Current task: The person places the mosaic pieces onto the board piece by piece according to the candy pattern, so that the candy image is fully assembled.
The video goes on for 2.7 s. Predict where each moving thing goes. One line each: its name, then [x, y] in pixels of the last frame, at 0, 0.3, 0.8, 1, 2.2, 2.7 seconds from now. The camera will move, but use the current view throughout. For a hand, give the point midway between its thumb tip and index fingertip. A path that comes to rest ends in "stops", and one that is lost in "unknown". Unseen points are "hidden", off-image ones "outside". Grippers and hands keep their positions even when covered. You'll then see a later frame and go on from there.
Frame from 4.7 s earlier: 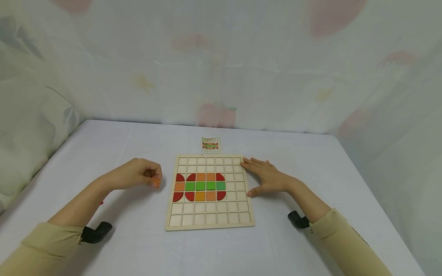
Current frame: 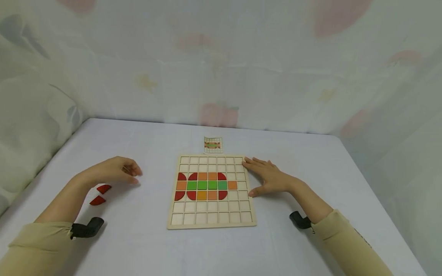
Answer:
red quarter-circle tile: [104, 189] [104, 189] [109, 188] [110, 187] [116, 182] hidden
left hand: [134, 180] [111, 190] [106, 190] [106, 191] [112, 188] unknown

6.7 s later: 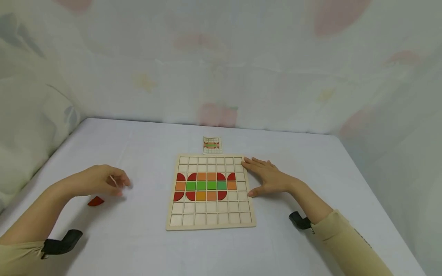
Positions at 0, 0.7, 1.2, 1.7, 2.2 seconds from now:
red quarter-circle tile: [95, 202] [98, 201] [100, 199] [115, 186] hidden
left hand: [119, 194] [89, 205] [91, 203] [110, 191] unknown

